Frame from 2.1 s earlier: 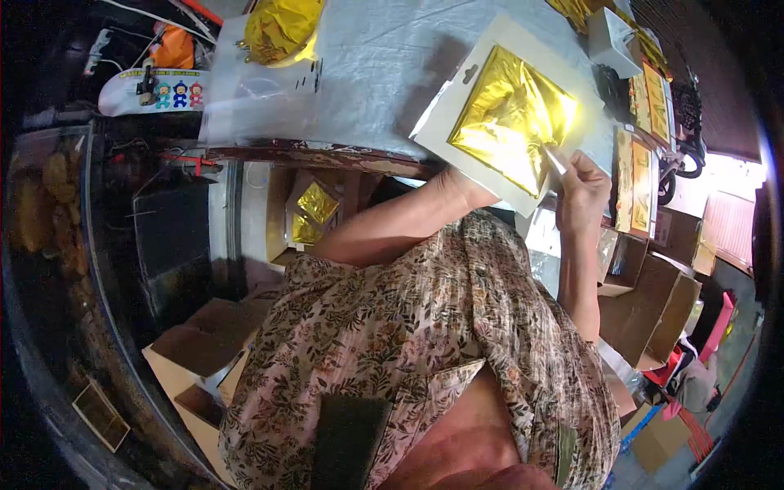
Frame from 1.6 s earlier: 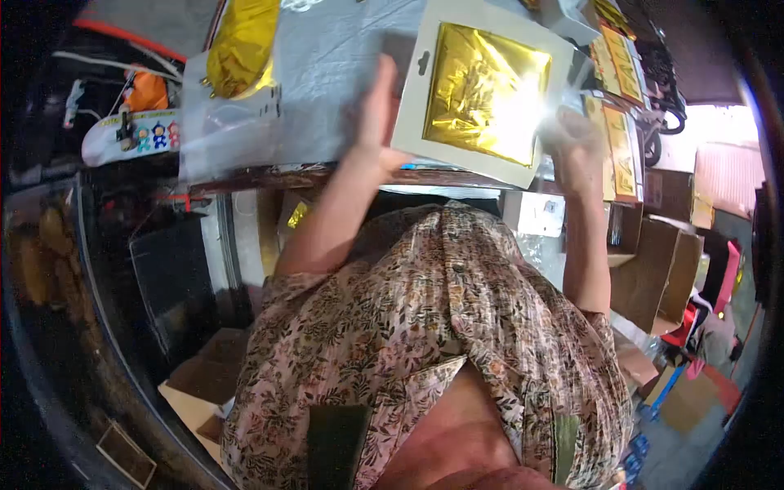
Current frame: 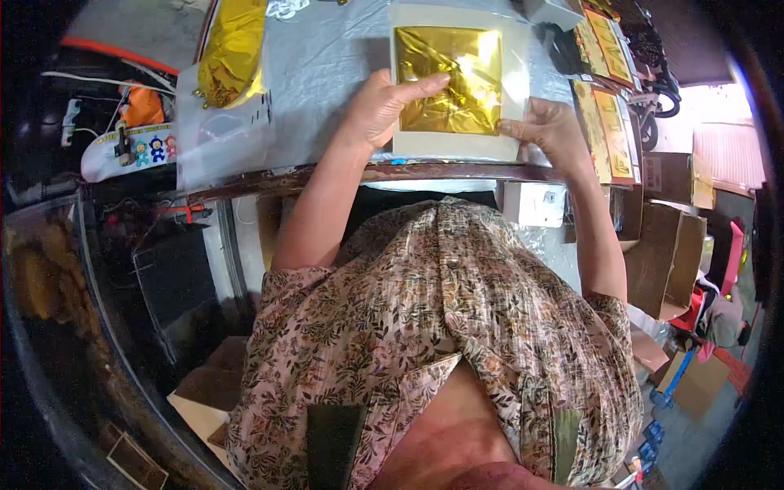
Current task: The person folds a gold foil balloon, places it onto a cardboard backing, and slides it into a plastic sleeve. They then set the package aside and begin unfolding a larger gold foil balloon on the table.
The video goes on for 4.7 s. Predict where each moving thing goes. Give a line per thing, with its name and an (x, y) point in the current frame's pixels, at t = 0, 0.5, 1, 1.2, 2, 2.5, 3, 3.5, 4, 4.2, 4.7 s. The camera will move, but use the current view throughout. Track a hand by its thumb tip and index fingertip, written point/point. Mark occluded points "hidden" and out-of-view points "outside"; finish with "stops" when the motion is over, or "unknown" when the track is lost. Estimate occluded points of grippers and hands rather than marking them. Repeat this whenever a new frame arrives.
folded gold balloon on card in plastic sleeve: (451, 81) (449, 75) (452, 87) (455, 91) (454, 95) (445, 92) (444, 91) (451, 98) (447, 84) (434, 79) (443, 91)
left hand: (445, 86)/(447, 73) (429, 78)/(429, 60) (416, 28)/(419, 33) (413, 38)/(413, 43) (408, 15)/(431, 26) (400, 14)/(417, 18) (407, 20)/(423, 15) (412, 21)/(429, 24) (392, 13)/(415, 12) (379, 14)/(396, 11) (397, 41)/(401, 30)
right hand: (508, 120)/(509, 113) (532, 70)/(516, 67) (515, 53)/(505, 54) (507, 59)/(502, 62) (511, 36)/(516, 15) (428, 27)/(438, 18) outside (428, 31)/(423, 6) outside (674, 95)/(674, 82) (695, 231)/(698, 218)

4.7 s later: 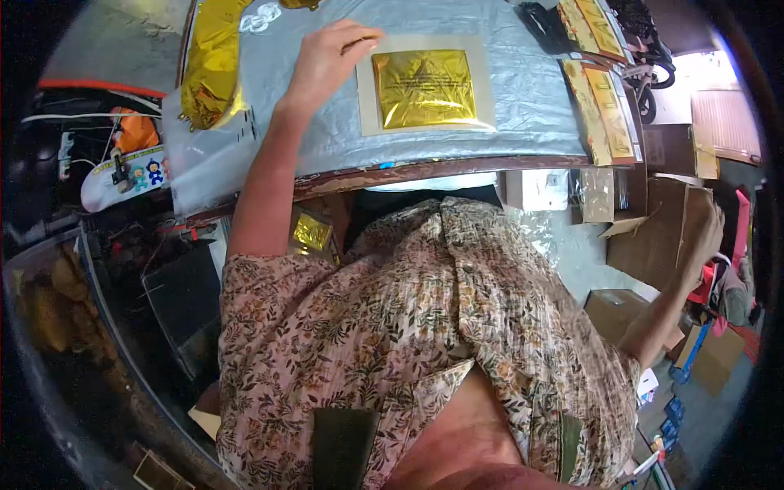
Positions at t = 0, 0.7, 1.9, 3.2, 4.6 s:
folded gold balloon on card in plastic sleeve: (424, 87) (424, 89) (427, 88) (422, 87) (426, 104)
left hand: (370, 41)/(373, 30) (375, 50)/(378, 36) (362, 42)/(382, 37) (353, 73)/(367, 44) (373, 52)/(371, 48)
right hand: (701, 207)/(704, 194) (467, 49)/(462, 40) (478, 48)/(469, 39) (466, 75)/(465, 38) (470, 41)/(471, 34)

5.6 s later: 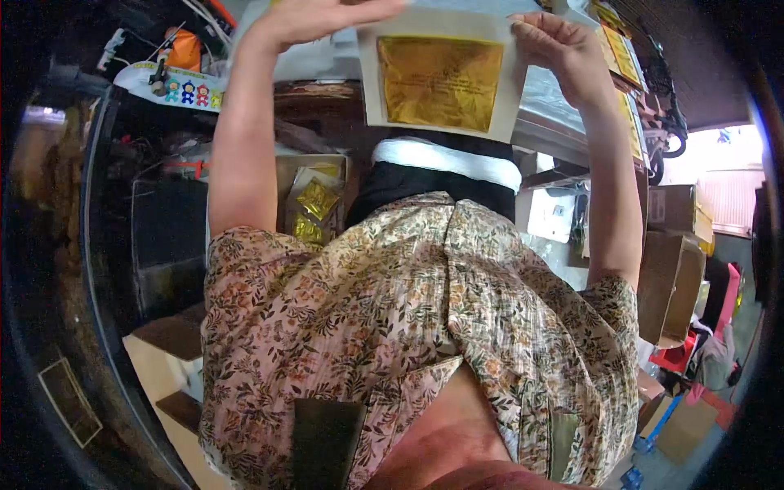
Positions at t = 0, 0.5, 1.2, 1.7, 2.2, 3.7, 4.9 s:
folded gold balloon on card in plastic sleeve: (441, 81) (355, 149) (303, 207) hidden hidden hidden hidden
left hand: (404, 9)/outside (279, 130)/(278, 137) (275, 228)/(272, 227) (299, 58)/(289, 45) (614, 73)/(606, 60) outside outside
right hand: (541, 35)/(529, 37) (433, 65)/(423, 64) (479, 159)/(474, 160) (606, 151)/(602, 144) (634, 154)/(633, 148) outside outside

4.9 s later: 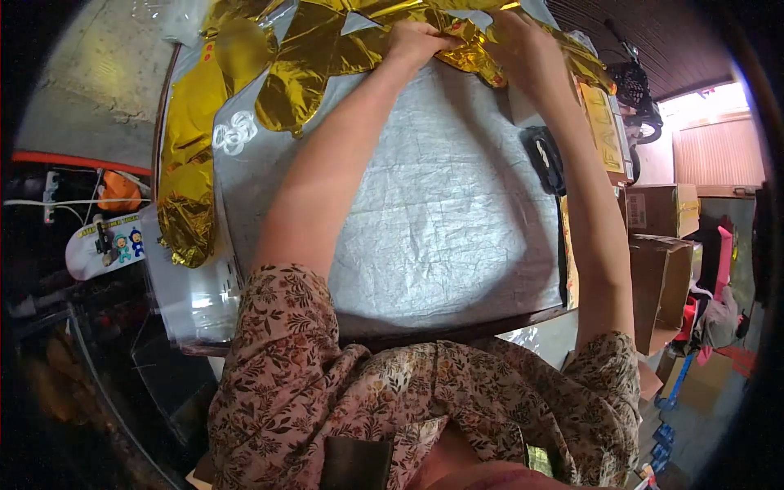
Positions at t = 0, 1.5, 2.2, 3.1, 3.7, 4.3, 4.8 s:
gold foil letter A balloon: (472, 39) (306, 8) (305, 49) (416, 226) (402, 195) (379, 192) (370, 198)
gold foil letter L balloon: (192, 135) (192, 135) (192, 135) (192, 135) (192, 135) (216, 147) (224, 134)
right hand: (489, 35)/(489, 11) (367, 56)/(368, 26) (391, 35)/(381, 42) (509, 214)/(514, 228) (513, 198)/(520, 197) (381, 251)/(357, 216) (218, 228)/(186, 204)

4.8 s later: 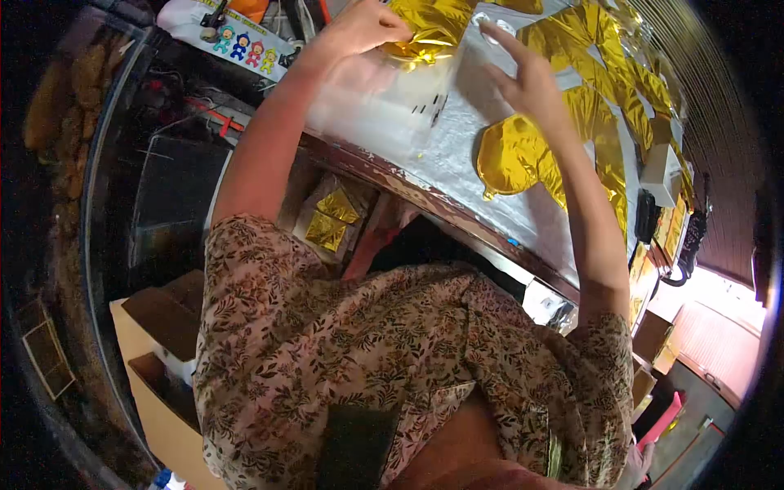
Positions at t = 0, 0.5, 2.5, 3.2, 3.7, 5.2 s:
gold foil letter L balloon: (429, 22) (432, 14) (613, 21) (541, 130) (532, 126) (524, 140)
left hand: (401, 36)/(399, 33) (385, 24)/(385, 14) (445, 13)/(439, 4) (563, 115)/(558, 144) (541, 132)/(536, 109) (594, 134)/(592, 116)
right hand: (484, 66)/(481, 29) (454, 16)/(464, 11) unknown

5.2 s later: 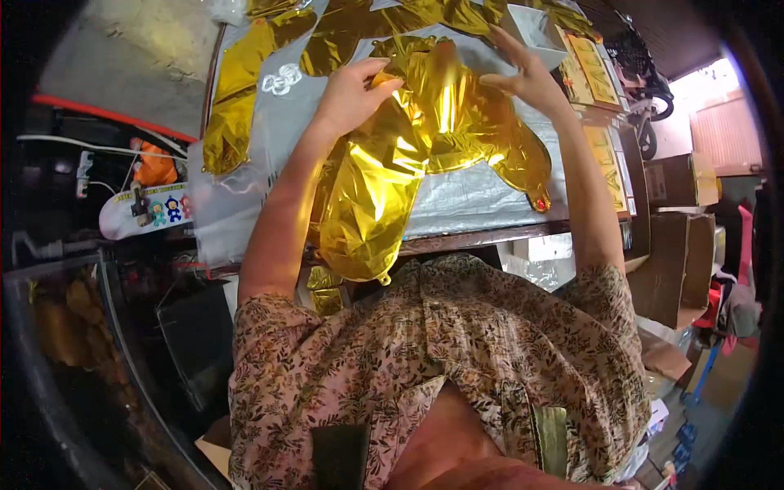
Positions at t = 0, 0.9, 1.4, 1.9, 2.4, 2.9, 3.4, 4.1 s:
gold foil letter L balloon: (404, 122) (396, 123) (383, 128) (377, 107) (381, 110) stops
left hand: (397, 85)/(389, 69) (365, 93)/(360, 92) (354, 126)/(346, 128) (345, 99)/(338, 97) (337, 124)/(330, 120) (337, 120)/(330, 118) (341, 114)/(333, 114) (345, 124)/(325, 126)
right hand: (483, 77)/(492, 27) (479, 87)/(486, 95) (484, 89)/(490, 95) (474, 66)/(478, 69) (475, 63)/(477, 63) (479, 54)/(478, 53) stops

